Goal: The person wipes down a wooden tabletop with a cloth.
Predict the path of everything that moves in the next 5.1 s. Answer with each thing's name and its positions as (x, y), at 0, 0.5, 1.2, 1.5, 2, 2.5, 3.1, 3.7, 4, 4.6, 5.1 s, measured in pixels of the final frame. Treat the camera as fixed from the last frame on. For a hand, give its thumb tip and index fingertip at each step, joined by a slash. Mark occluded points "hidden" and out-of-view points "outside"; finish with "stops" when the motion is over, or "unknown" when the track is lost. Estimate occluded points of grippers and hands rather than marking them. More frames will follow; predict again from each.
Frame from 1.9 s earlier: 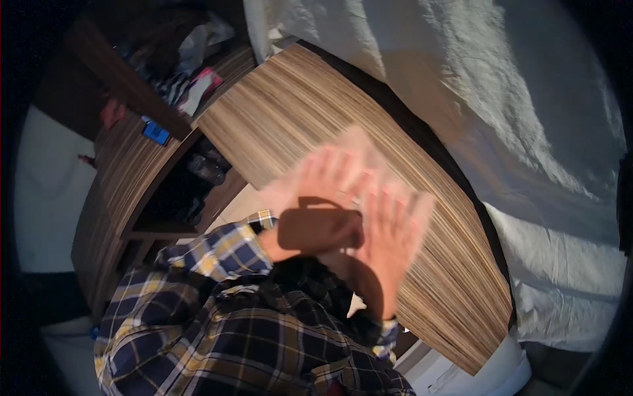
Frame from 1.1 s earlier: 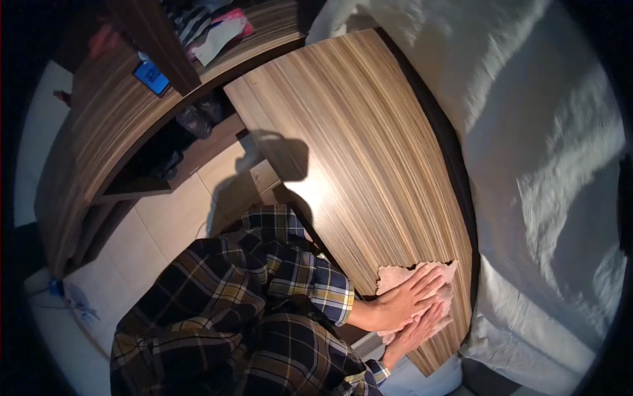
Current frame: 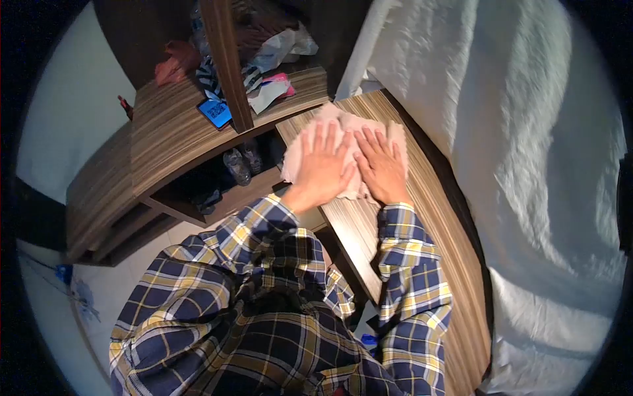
pink cleaning cloth: (346, 153) (434, 274) (360, 154) (352, 106) (425, 174) (452, 317) (405, 142) (373, 170) (443, 234) (442, 305) (379, 121)
left hand: (340, 158)/(335, 124) (437, 290)/(452, 256) (373, 167)/(375, 137) (362, 115)/(363, 88) (440, 195)/(447, 170) (436, 335)/(467, 321) (419, 160)/(421, 136) (368, 203)/(375, 155) (453, 256)/(467, 225) (428, 332)/(462, 307) (397, 124)/(395, 102)
right hand: (358, 156)/(360, 132) (441, 282)/(453, 262) (376, 155)/(386, 133) (363, 99)/(372, 82) (448, 181)/(447, 180) (453, 327)/(468, 323) (427, 155)/(435, 166) (370, 192)/(379, 161) (463, 248)/(472, 232) (446, 318)/(469, 309) (394, 134)/(399, 122)

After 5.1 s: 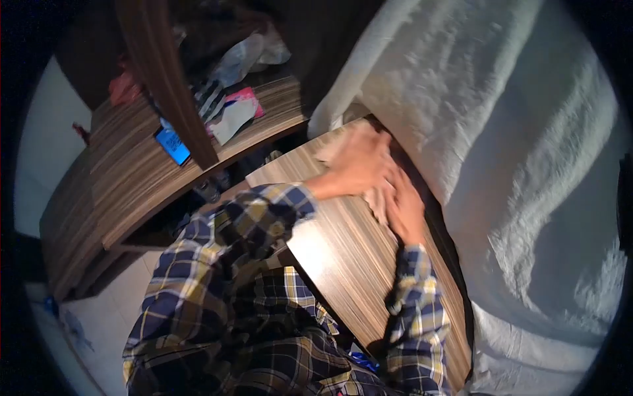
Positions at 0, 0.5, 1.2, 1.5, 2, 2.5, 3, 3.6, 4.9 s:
pink cleaning cloth: (364, 168) (389, 212) (455, 358) (445, 352) (415, 227) (353, 180) (443, 278) (440, 337) (417, 237)
left hand: (385, 173)/(383, 142) (383, 217)/(386, 180) (453, 369)/(469, 350) (442, 364)/(462, 344) (427, 237)/(414, 223) (352, 173)/(349, 137) (454, 282)/(456, 256) (442, 347)/(461, 331) (425, 246)/(433, 208)
right hand: (383, 188)/(388, 169) (387, 235)/(396, 198) (452, 369)/(467, 358) (443, 362)/(458, 352) (424, 247)/(435, 241) (356, 192)/(367, 159) (451, 293)/(463, 269) (435, 349)/(452, 342) (428, 264)/(439, 228)

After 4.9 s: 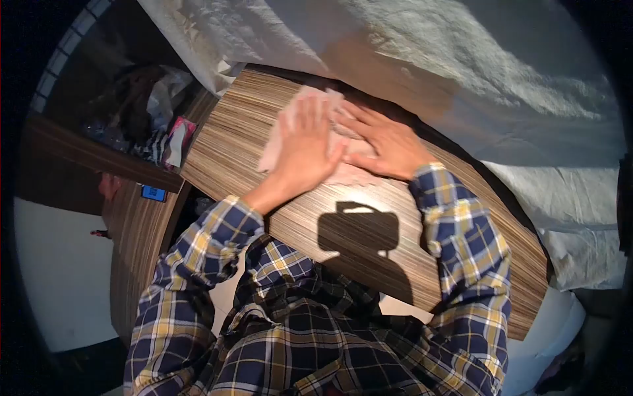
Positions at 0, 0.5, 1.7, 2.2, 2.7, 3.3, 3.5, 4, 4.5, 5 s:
pink cleaning cloth: (318, 139) (471, 230) (242, 150) (232, 170) (358, 198) (289, 203) (243, 165) (202, 183) (323, 142) (304, 241)
left hand: (344, 143)/(323, 102) (487, 243)/(491, 199) (259, 152)/(248, 127) (241, 169)/(216, 142) (379, 203)/(365, 156) (304, 214)/(289, 169) (255, 171)/(244, 140) (211, 185)/(194, 164) (347, 139)/(335, 124) (317, 255)/(313, 210)
right hand: (346, 159)/(339, 116) (484, 254)/(499, 211) (241, 165)/(231, 129) (233, 188)/(216, 158) (374, 224)/(380, 168) (291, 231)/(298, 176) (247, 181)/(243, 137) (210, 190)/(183, 162) (338, 145)/(336, 111) (306, 262)/(315, 210)

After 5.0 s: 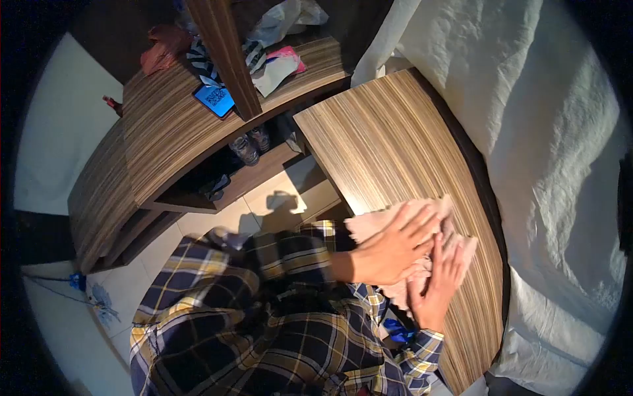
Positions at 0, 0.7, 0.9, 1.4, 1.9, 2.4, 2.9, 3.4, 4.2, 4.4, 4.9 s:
pink cleaning cloth: (415, 252) (412, 78) (420, 72) (485, 177) (493, 254) (468, 142) (434, 106) (494, 183) (476, 193) (455, 141) (432, 93)
left hand: (419, 268)/(437, 233) (413, 73)/(406, 60) (424, 70)/(419, 52) (492, 187)/(482, 175) (491, 271)/(504, 251) (470, 150)/(461, 141) (427, 115)/(440, 91) (498, 196)/(495, 178) (478, 206)/(488, 194) (464, 152)/(465, 139) (447, 94)/(440, 81)
right hand: (409, 271)/(442, 235) (421, 71)/(420, 58) (434, 72)/(434, 61) (497, 193)/(500, 176) (510, 254)/(515, 252) (490, 139)/(486, 146) (438, 106)/(454, 82) (502, 188)/(502, 168) (487, 201)/(495, 199) (471, 146)/(473, 148) (452, 92)/(450, 89)

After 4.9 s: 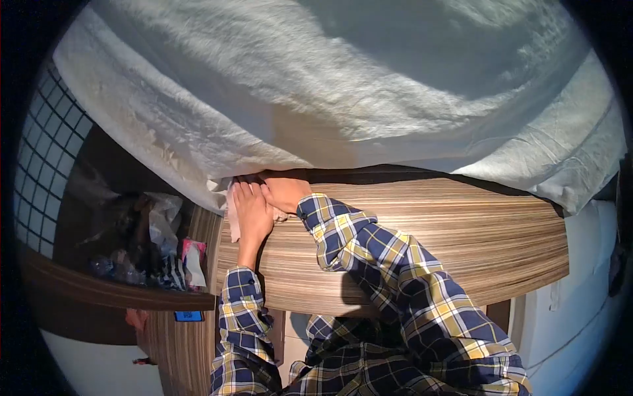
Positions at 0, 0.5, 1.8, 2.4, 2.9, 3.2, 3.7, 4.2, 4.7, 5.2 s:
pink cleaning cloth: (259, 205) (376, 194) (262, 215) (344, 207) (449, 229) (428, 239) (293, 203) (291, 195) (365, 144) (321, 113)
left hand: (266, 192)/(256, 186) (390, 191)/(371, 192) (269, 204)/(247, 186) (358, 203)/(339, 190) (466, 235)/(453, 209) (443, 254)/(439, 221) (301, 202)/(291, 206) (296, 191)/(287, 166) (367, 137)/(361, 139) (329, 105)/(324, 89)
right hand: (265, 189)/(266, 180) (394, 182)/(383, 170) (266, 199)/(270, 191) (357, 197)/(343, 184) (461, 212)/(457, 189) (436, 232)/(439, 208) (299, 192)/(311, 191) (294, 182)/(293, 169) (389, 119)/(377, 114) (335, 78)/(352, 76)

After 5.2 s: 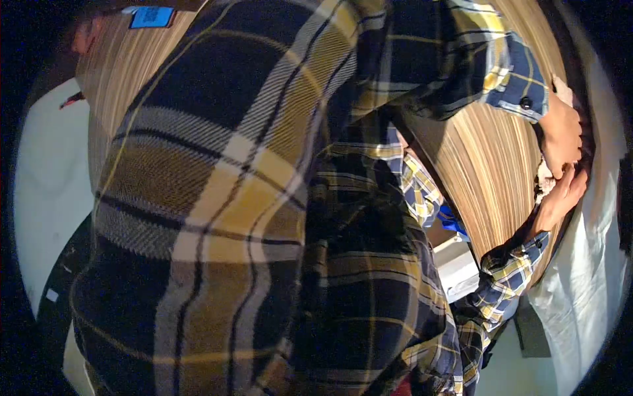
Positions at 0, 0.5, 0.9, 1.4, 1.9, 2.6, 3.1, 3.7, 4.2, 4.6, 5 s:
pink cleaning cloth: (556, 139) (474, 92) (381, 73) (454, 97) (479, 130) (459, 30) (479, 90) (474, 195) (468, 207) (493, 137) (489, 60)
left hand: (554, 173)/(568, 150) (450, 79)/(470, 59) (389, 68)/(398, 40) (462, 119)/(482, 99) (475, 149)/(483, 135) (469, 29)/(475, 16) (476, 90)/(495, 79) (470, 206)/(489, 202) (461, 215)/(477, 217) (492, 149)/(501, 147) (493, 69)/(509, 66)
right hand: (570, 164)/(571, 164) (489, 80)/(501, 79) (393, 52)/(403, 33) (474, 110)/(489, 99) (490, 146)/(494, 147) (473, 37)/(477, 32) (481, 96)/(495, 85) (476, 209)/(486, 208) (470, 219)/(479, 221) (503, 154)/(506, 157) (509, 69)/(505, 69)

